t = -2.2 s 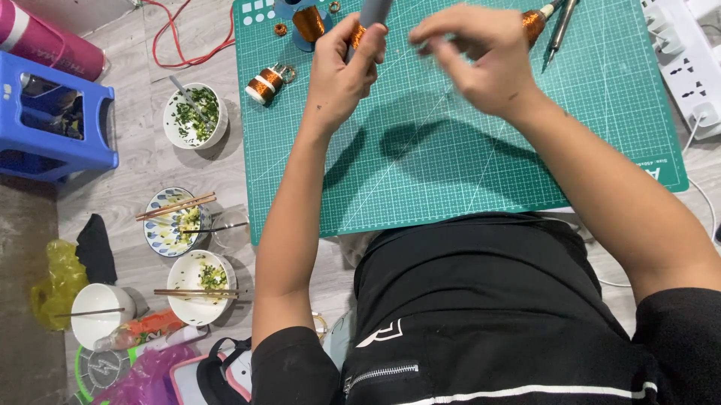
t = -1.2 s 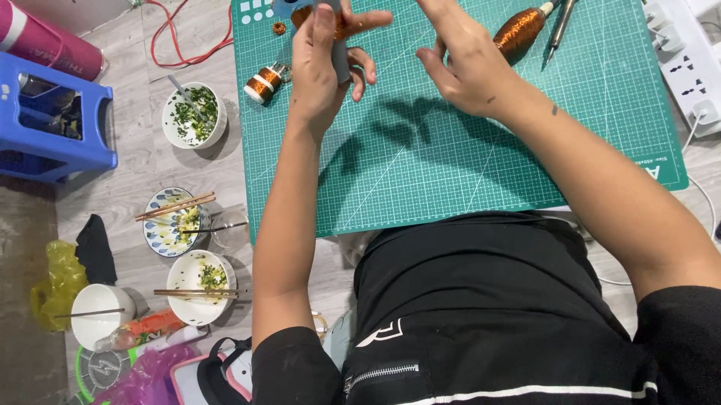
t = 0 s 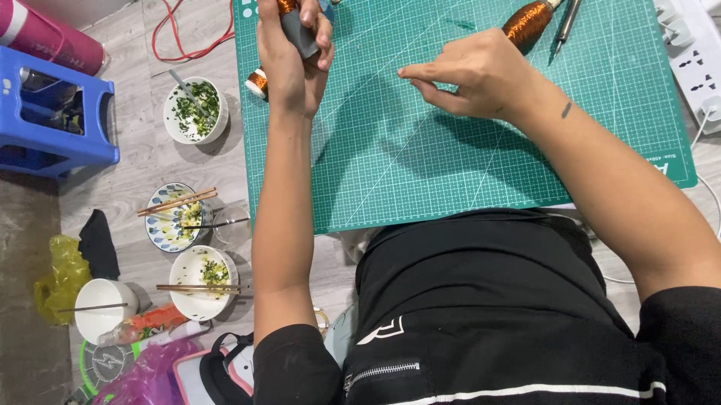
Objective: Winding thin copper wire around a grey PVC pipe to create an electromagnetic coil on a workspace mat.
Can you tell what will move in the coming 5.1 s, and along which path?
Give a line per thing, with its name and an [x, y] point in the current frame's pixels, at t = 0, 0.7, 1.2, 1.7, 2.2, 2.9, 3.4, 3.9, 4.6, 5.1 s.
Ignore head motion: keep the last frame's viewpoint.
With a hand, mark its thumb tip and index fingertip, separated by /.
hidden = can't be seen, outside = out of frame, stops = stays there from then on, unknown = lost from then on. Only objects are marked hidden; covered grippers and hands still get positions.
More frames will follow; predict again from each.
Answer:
grey PVC pipe with copper wire coil: [290, 11] [278, 10] [330, 19] [371, 18] [383, 26] [403, 37] [416, 31] [415, 22] [413, 42] [408, 29]
left hand: outside/[304, 9] outside/[290, 9] outside/[346, 9] [376, 17]/[396, 26] [398, 31]/[398, 8] [393, 29]/[401, 7] [396, 44]/[390, 21] [404, 47]/[376, 39] [416, 54]/[433, 16] [420, 43]/[425, 16]
right hand: [417, 81]/[401, 77] [434, 49]/[425, 47] [431, 71]/[410, 57] [403, 62]/[414, 50] [419, 37]/[412, 39] [426, 24]/[419, 25] [429, 33]/[418, 26] [419, 47]/[413, 35] [408, 54]/[407, 46] [413, 43]/[412, 30]

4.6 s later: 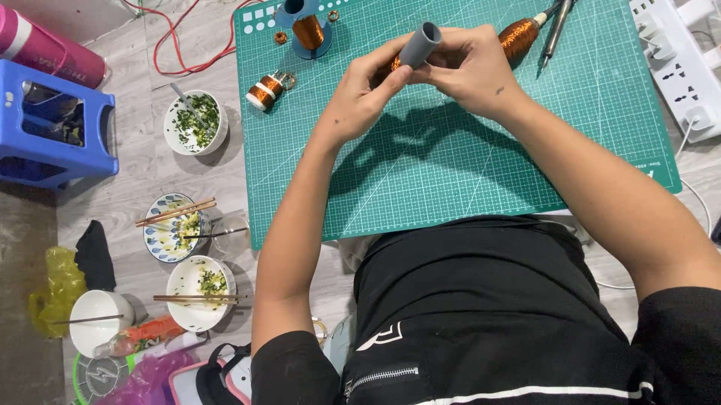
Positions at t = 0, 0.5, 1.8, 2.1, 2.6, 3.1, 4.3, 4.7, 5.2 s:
grey PVC pipe with copper wire coil: [408, 58] [403, 47] [384, 39] [382, 40] [385, 43] [396, 51] [381, 42] stops
left hand: [411, 69]/[426, 35] [414, 60]/[418, 35] [388, 42]/[404, 35] [386, 41]/[401, 35] [393, 44]/[405, 37] [410, 55]/[417, 50] [390, 44]/[399, 44] stops
right hand: [403, 69]/[403, 62] [408, 59]/[407, 48] [442, 14]/[434, 18] [459, 26]/[453, 20] unknown

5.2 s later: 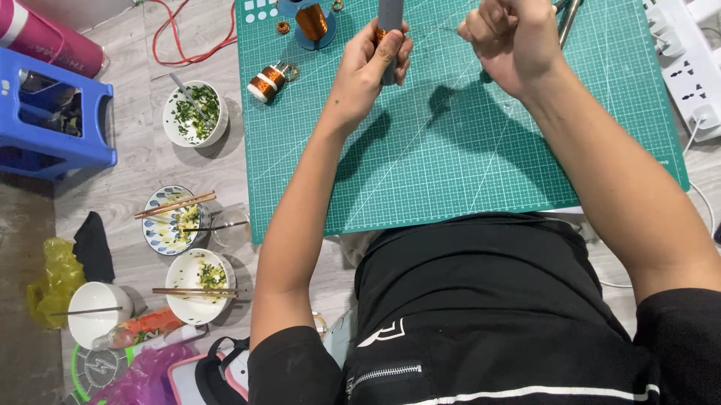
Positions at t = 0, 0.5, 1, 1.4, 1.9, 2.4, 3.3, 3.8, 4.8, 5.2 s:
grey PVC pipe with copper wire coil: [389, 33] [380, 31] [380, 30] [386, 35] [390, 38] [388, 37] [327, 32] [413, 101] [411, 111] [412, 115]
left hand: [398, 35]/[408, 34] [389, 33]/[399, 35] [388, 34]/[398, 36] [396, 39]/[406, 42] [400, 43]/[410, 44] [399, 42]/[409, 45] [346, 39]/[346, 15] [422, 124]/[417, 106] [400, 128]/[406, 103] [411, 125]/[407, 102]
right hand: outside/[516, 24] [452, 33]/[442, 27] [452, 15]/[456, 21] outside outside/[480, 11] [462, 1]/[466, 1] [428, 93]/[476, 113] [455, 16]/[543, 33] [473, 113]/[424, 110] [446, 141]/[430, 149]

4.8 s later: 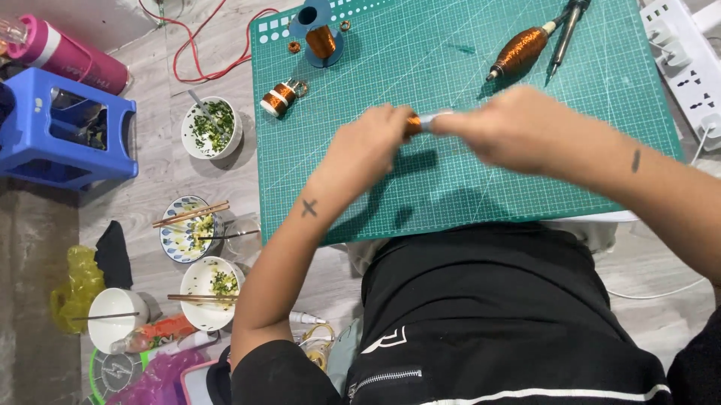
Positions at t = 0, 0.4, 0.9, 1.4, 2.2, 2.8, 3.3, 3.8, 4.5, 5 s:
grey PVC pipe with copper wire coil: [412, 125] [410, 130] [430, 181] [432, 181] [404, 151] [417, 166] [423, 179] [404, 97] [410, 88] [401, 79]
left hand: [402, 141]/[407, 118] [410, 138]/[406, 118] [412, 175]/[421, 169] [418, 177]/[419, 179] [397, 174]/[402, 144] [417, 185]/[419, 155] [396, 178]/[420, 174] [404, 118]/[407, 81] [416, 107]/[426, 86] [404, 95]/[406, 68]
right hand: [471, 126]/[424, 124] [446, 153]/[432, 160] [452, 128]/[438, 130] [451, 158]/[450, 160] [455, 169]/[438, 173] [445, 171]/[430, 171] [462, 163]/[450, 160] [432, 142]/[436, 151] [440, 105]/[439, 104] [432, 100]/[432, 94]

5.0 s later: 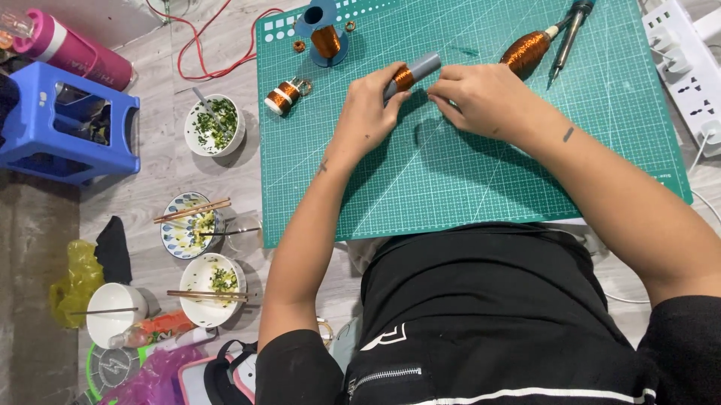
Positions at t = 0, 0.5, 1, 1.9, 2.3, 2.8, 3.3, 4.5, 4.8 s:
grey PVC pipe with copper wire coil: [404, 79] [423, 105] [435, 114] [410, 68] [405, 67] [410, 70] stops
left hand: [407, 94]/[410, 68] [426, 124]/[427, 96] [437, 122]/[448, 94] [411, 71]/[429, 70] [401, 63]/[422, 47] [406, 63]/[428, 66] [406, 63]/[427, 67] [412, 68]/[428, 75] [409, 66]/[426, 74]
right hand: [435, 100]/[435, 94] [435, 95]/[437, 90] [445, 95]/[444, 106] [443, 63]/[445, 74] [446, 47]/[451, 57] [455, 40]/[455, 53] [460, 47]/[451, 48] [464, 61]/[442, 44] [447, 54]/[447, 50]

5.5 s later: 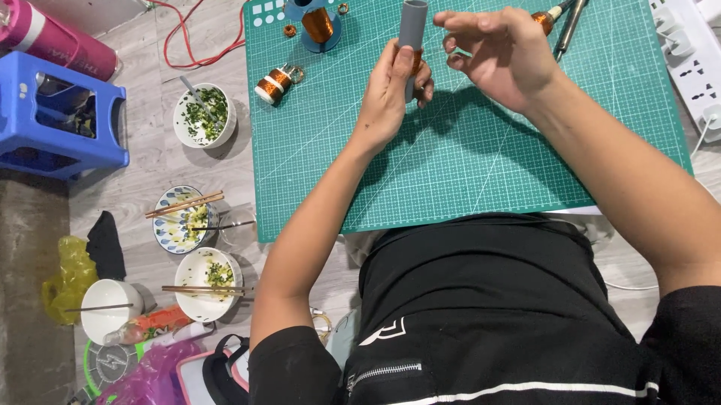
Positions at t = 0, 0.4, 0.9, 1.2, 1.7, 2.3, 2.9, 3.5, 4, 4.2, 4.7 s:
grey PVC pipe with copper wire coil: [410, 54] [410, 56] [396, 55] [373, 47] [377, 55] [399, 63] [394, 67] [424, 93] [395, 55] [409, 72] [408, 70]
left hand: [408, 50]/[421, 62] [411, 54]/[422, 62] [400, 51]/[406, 67] [380, 43]/[381, 58] [392, 59]/[393, 65] [412, 69]/[410, 73] [397, 86]/[394, 64] [420, 106]/[425, 82] [397, 70]/[395, 48] [406, 92]/[409, 65] [406, 90]/[416, 63]
right hand: [475, 33]/[448, 32] [450, 29]/[467, 29] [423, 108]/[453, 121] [411, 146]/[432, 144] [417, 83]/[403, 91] [422, 78]/[415, 97] [421, 98]/[427, 104] [441, 60]/[435, 68] [427, 98]/[420, 96] [434, 84]/[434, 82] [439, 95]/[444, 95]

